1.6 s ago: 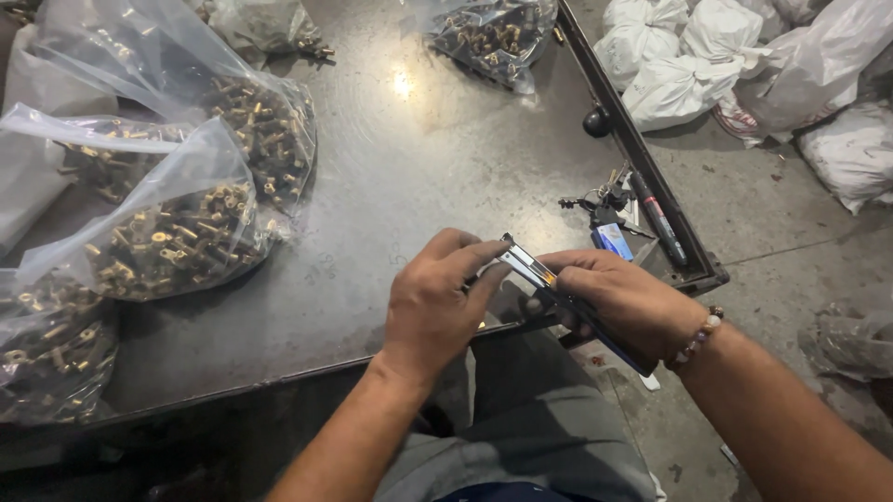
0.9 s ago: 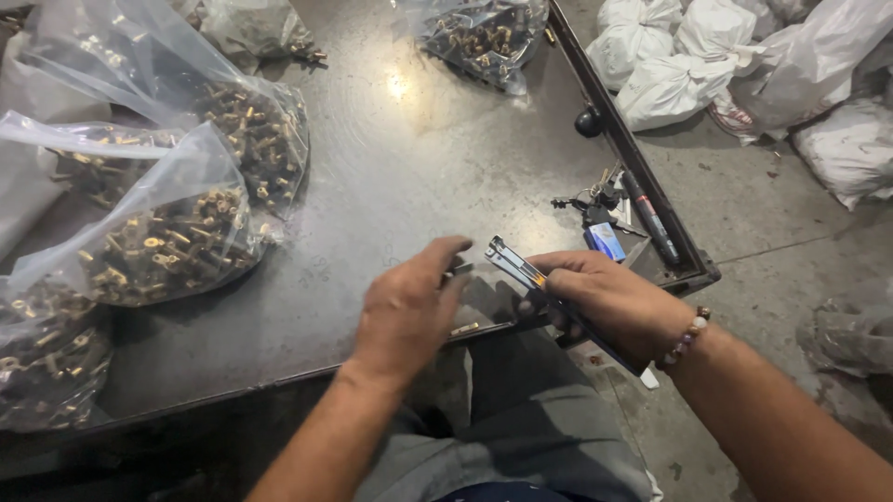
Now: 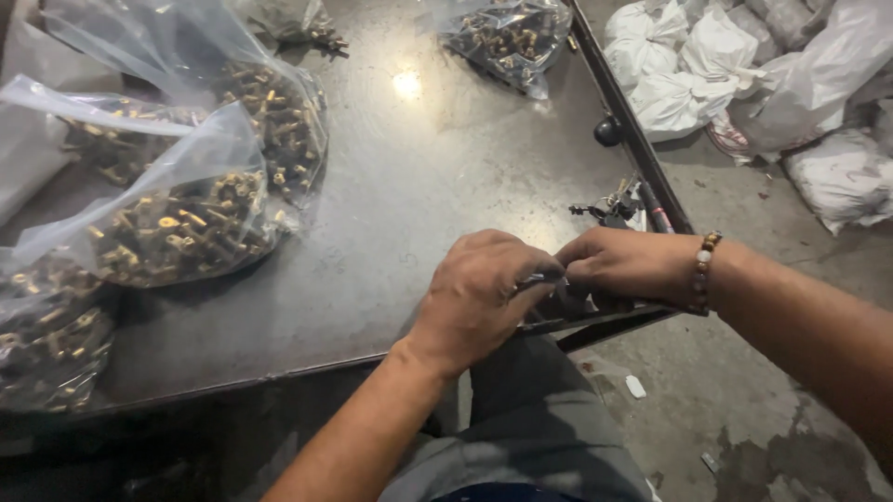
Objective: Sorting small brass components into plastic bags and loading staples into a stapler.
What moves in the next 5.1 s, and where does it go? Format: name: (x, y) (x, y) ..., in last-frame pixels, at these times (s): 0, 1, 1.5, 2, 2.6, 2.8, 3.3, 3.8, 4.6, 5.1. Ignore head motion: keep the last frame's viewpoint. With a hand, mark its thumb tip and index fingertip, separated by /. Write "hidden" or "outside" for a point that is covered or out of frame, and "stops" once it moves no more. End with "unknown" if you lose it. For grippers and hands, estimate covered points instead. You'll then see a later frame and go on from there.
strip of staples: (532, 280) (540, 272) hidden hidden hidden hidden hidden hidden hidden (533, 261)
left hand: (546, 286)/(546, 271) (534, 282)/(535, 266) (544, 280)/(541, 268) (549, 279)/(543, 266) (549, 278)/(547, 262) (546, 272)/(550, 262) (537, 268)/(549, 263) (536, 265)/(548, 262) (535, 263)/(544, 263) (552, 269)/(552, 260)

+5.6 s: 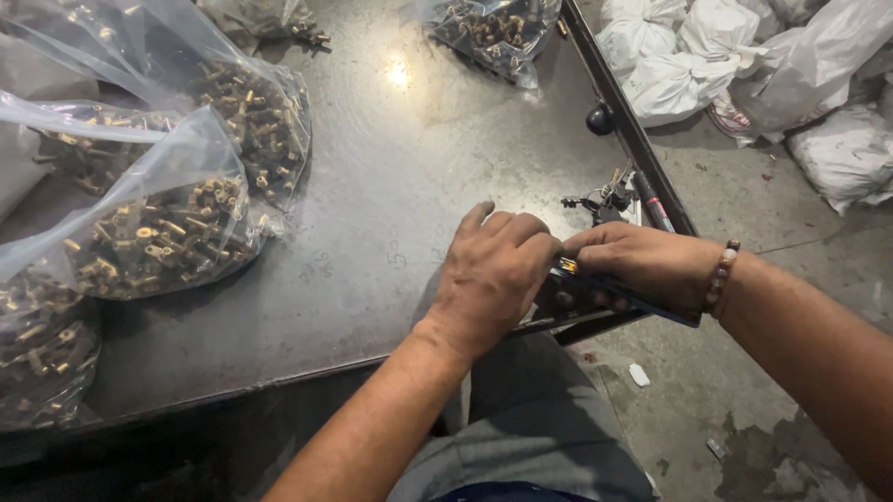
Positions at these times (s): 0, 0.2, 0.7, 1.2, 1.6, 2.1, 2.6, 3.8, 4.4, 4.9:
metal stapler with blue handle: (576, 273) (575, 270) (573, 268) (574, 268) (572, 268) (562, 265) (568, 280) (579, 286) (568, 291) (575, 286)
strip of staples: (530, 252) (531, 249) hidden hidden hidden (476, 274) hidden hidden (470, 255) hidden
left hand: (548, 257)/(545, 254) (535, 257)/(535, 245) (532, 261)/(540, 260) (535, 260)/(551, 253) (537, 267)/(547, 262) (496, 279)/(504, 265) (452, 272)/(458, 264) (439, 261)/(440, 253) (472, 264)/(471, 244) (554, 285)/(558, 268)
right hand: (577, 259)/(545, 269) (578, 261)/(540, 265) (575, 258)/(540, 262) (573, 257)/(545, 268) (572, 256)/(542, 263) (569, 258)/(532, 263) (570, 277)/(536, 278) (575, 285)/(551, 286) (572, 287)/(537, 285) (569, 286)/(535, 292)

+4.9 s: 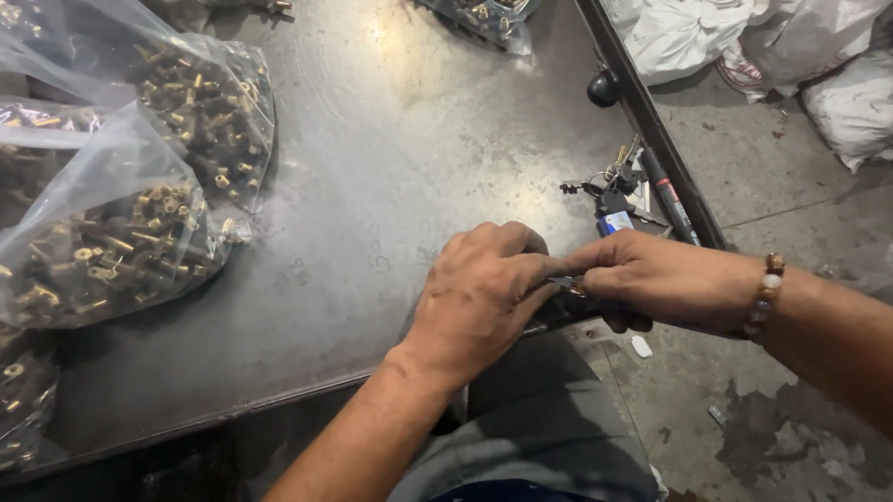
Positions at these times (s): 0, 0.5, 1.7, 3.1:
metal stapler with blue handle: (579, 289) (577, 290) (571, 282) (363, 329)
left hand: (555, 290)/(560, 271) (549, 288)/(546, 279) (517, 289)/(507, 236) (315, 316)/(325, 282)
right hand: (573, 287)/(534, 290) (578, 286)/(539, 288) (572, 281)/(542, 272) (402, 263)/(353, 280)

